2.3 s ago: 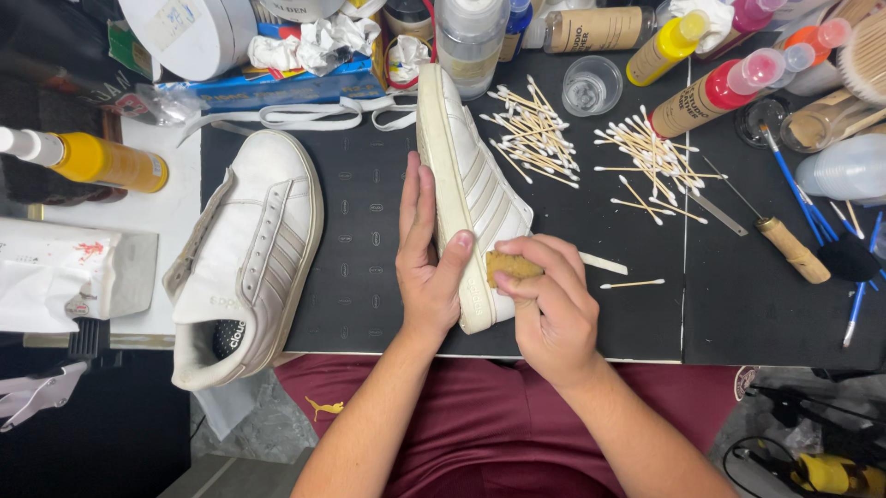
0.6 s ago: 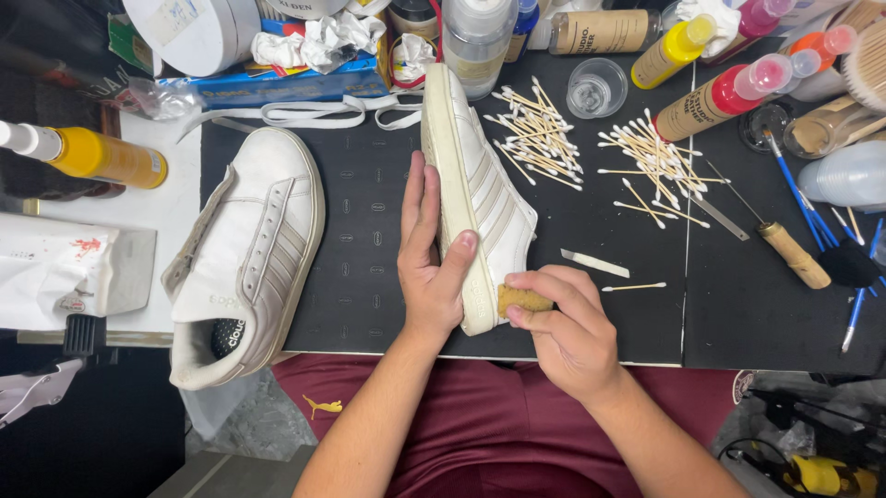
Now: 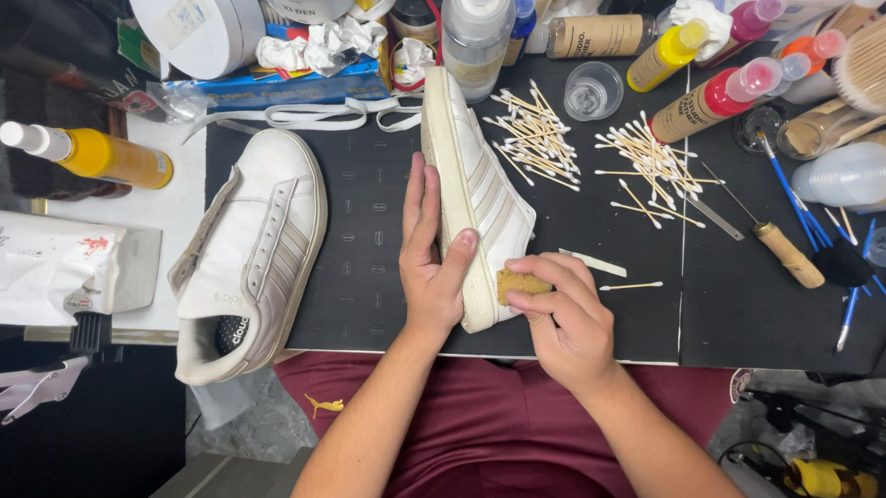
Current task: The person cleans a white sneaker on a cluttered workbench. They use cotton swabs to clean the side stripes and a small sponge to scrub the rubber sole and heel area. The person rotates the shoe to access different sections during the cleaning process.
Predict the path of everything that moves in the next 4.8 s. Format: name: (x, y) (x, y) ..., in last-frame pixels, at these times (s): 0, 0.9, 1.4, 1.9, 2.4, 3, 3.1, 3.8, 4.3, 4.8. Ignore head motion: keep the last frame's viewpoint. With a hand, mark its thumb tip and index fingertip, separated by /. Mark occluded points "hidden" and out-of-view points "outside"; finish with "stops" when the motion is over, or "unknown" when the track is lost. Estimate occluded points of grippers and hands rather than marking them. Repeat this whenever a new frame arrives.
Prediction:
white sneaker with beige stripes: (478, 203) (476, 206) (477, 207) (477, 204) (476, 204) (476, 205) (476, 205) (471, 207) (463, 238) (439, 264)
small tan sponge block: (522, 286) (521, 314) (523, 311) (523, 299) (520, 291) (521, 308) (521, 318) (605, 261) (614, 254) (614, 254)
left hand: (472, 233)/(435, 171) (472, 232)/(437, 171) (473, 233)/(436, 172) (474, 234)/(437, 172) (473, 233)/(436, 173) (473, 234)/(436, 173) (471, 234)/(435, 173) (456, 235)/(405, 179) (453, 298)/(360, 243) (458, 342)/(347, 288)
right hand: (511, 299)/(515, 297) (516, 324)/(515, 323) (518, 320)/(515, 319) (513, 314)/(514, 309) (511, 303)/(516, 302) (517, 315)/(515, 316) (513, 326)/(514, 325) (603, 272)/(598, 264) (578, 354)/(583, 278) (574, 363)/(589, 304)

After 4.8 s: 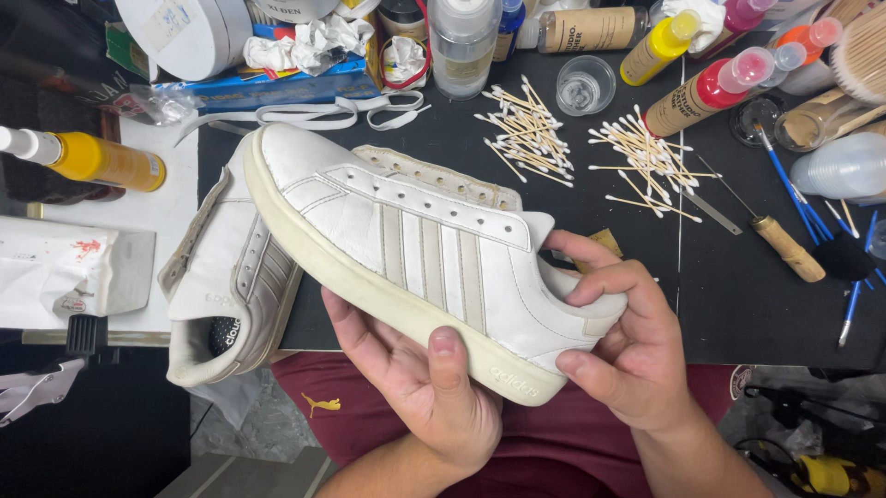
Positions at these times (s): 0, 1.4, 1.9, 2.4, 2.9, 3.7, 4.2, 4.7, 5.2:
white sneaker with beige stripes: (426, 257) (459, 257) (454, 259) (448, 254) stops
flat metal blade strip: (713, 213) (713, 213) (713, 213) (693, 204) (642, 232) (543, 287) (538, 286) (543, 280) (549, 281)
left hand: (444, 335)/(335, 283) (538, 266)/(534, 232) (529, 264)/(541, 231) (521, 257)/(539, 230) stops
right hand: (564, 355)/(580, 295) (615, 283)/(619, 262) (741, 220)/(746, 211) (707, 222)/(716, 223) (720, 210)/(727, 215) (565, 304)/(554, 281) (560, 302)/(554, 280) (553, 296)/(555, 279) (565, 289)/(565, 273)

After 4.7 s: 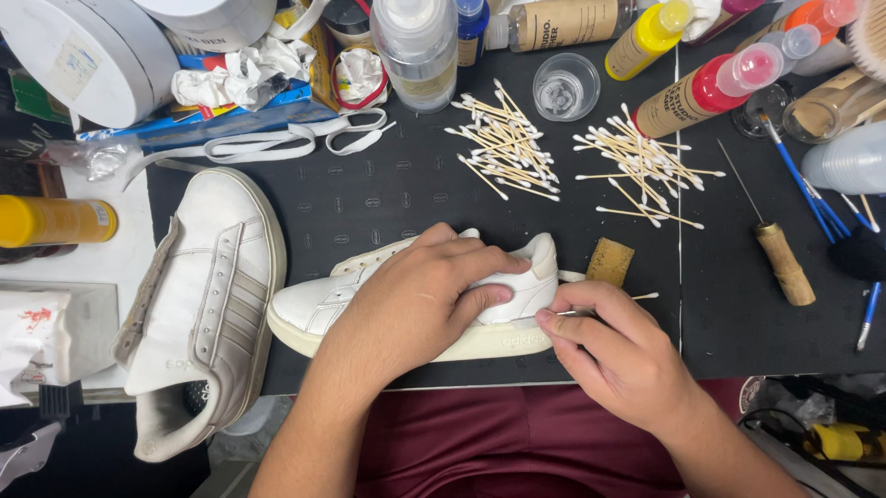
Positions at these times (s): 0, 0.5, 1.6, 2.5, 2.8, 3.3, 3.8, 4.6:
flat metal blade strip: (533, 317) (539, 318) (523, 317) (513, 318) (515, 317) (515, 320) (528, 321) (565, 288)
left hand: (507, 299)/(520, 269) (509, 300)/(521, 270) (509, 301)/(521, 271) (510, 301)/(520, 271) (508, 301)/(521, 271) (510, 302)/(522, 273) (511, 305)/(524, 274) (500, 325)/(517, 308)
right hand: (545, 334)/(544, 317) (558, 325)/(556, 311) (559, 325)/(540, 313) (553, 325)/(532, 313) (557, 324)/(536, 312) (556, 327)/(536, 317) (567, 324)/(545, 316) (589, 291)/(563, 268)

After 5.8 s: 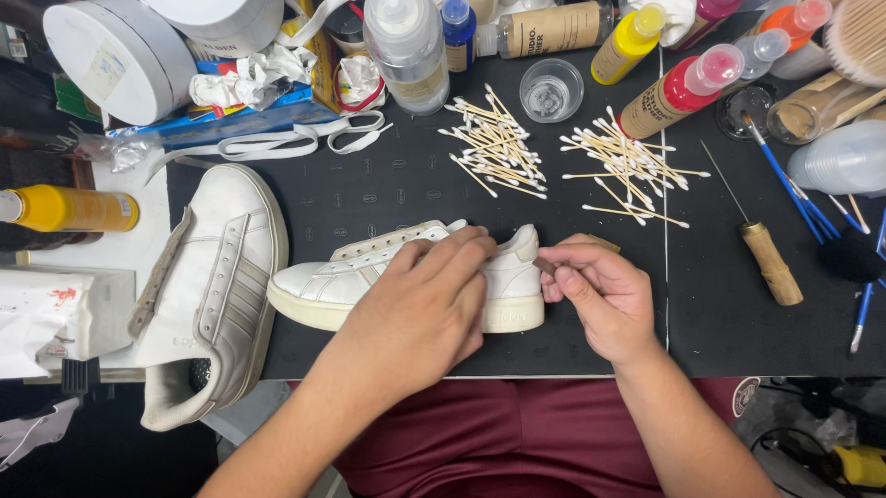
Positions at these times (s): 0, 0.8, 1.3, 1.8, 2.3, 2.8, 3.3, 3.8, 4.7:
white sneaker with beige stripes: (408, 281) (412, 285) (414, 253) (422, 250) (420, 247) stops
flat metal blade strip: (545, 264) (564, 239) (557, 232) (557, 232) (552, 242) (517, 274) (479, 309) (474, 309) (504, 313)
left hand: (474, 315)/(476, 274) (459, 344)/(469, 236) (418, 297)/(480, 253) (440, 337)/(439, 268) (468, 344)/(440, 275) (479, 362)/(449, 273) stops
right hand: (563, 274)/(546, 256) (581, 250)/(575, 233) (533, 304)/(515, 279) (546, 278)/(538, 254) (570, 251)/(567, 230) (567, 263)/(566, 254) (496, 329)/(490, 304) (495, 329)/(489, 305) (523, 324)/(506, 303)

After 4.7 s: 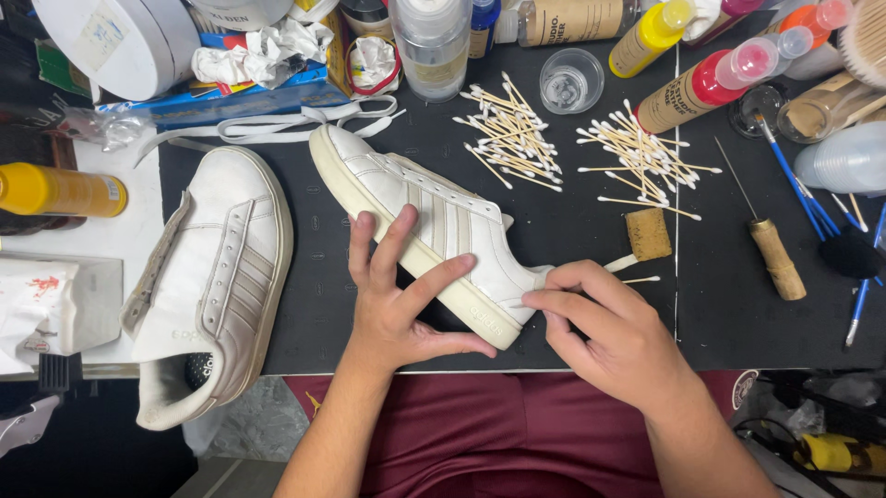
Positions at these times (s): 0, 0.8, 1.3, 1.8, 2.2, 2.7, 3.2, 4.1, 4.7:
white sneaker with beige stripes: (432, 232) (441, 236) (442, 218) (442, 215) (418, 215) (433, 209) (446, 195) stops
small tan sponge block: (648, 234) (648, 234) (666, 235) (667, 246) (666, 254) hidden hidden hidden (681, 255)
flat metal blade strip: (527, 304) (590, 225) stops
small clear plastic cup: (570, 80) (570, 80) (570, 80) (570, 80) (570, 80) (570, 80) (570, 80) (626, 92) (637, 98)
cotton swab: hidden hidden hidden hidden hidden hidden (656, 154) (663, 112) (649, 123)
left hand: (497, 350)/(469, 264) (468, 268)/(338, 199) (443, 233)/(348, 148) (457, 285)/(381, 214) (408, 282)/(362, 208) (424, 278)/(372, 225) (568, 149)/(558, 56) (592, 134)/(643, 44) (602, 131)/(659, 46)
right hand: (547, 315)/(531, 294) (620, 261)/(622, 243) (648, 260)/(670, 214) (658, 272)/(666, 231) (657, 244)/(670, 219) (645, 158)/(653, 149) (644, 159)/(653, 141) (664, 122)/(689, 118) (644, 126)/(665, 114)

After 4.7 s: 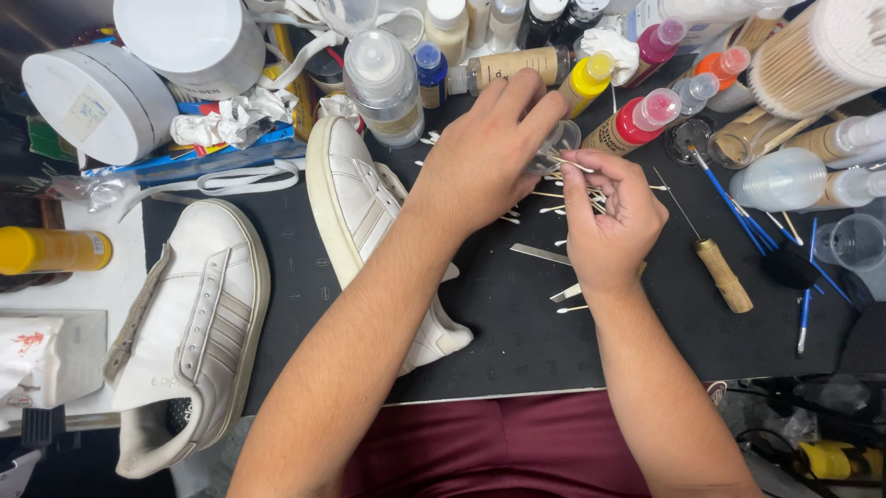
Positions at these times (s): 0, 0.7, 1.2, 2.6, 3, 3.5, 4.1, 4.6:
white sneaker with beige stripes: (374, 232) (374, 232) (374, 232) (361, 268) stops
small clear plastic cup: (556, 144) (541, 141) (509, 155) stops
cotton swab: (573, 163) (583, 158) (513, 304) (420, 325) (413, 320) (412, 329) stops
left hand: (535, 172)/(563, 101) (522, 182)/(534, 108) (391, 246)/(375, 217) (379, 312)/(329, 239) stops
right hand: (569, 166)/(585, 156) (588, 162)/(603, 157) (518, 309)/(528, 280) (416, 329)/(414, 316) (408, 328)/(409, 313) (407, 333)/(408, 318) (412, 333)/(410, 320) (422, 330)/(410, 324)

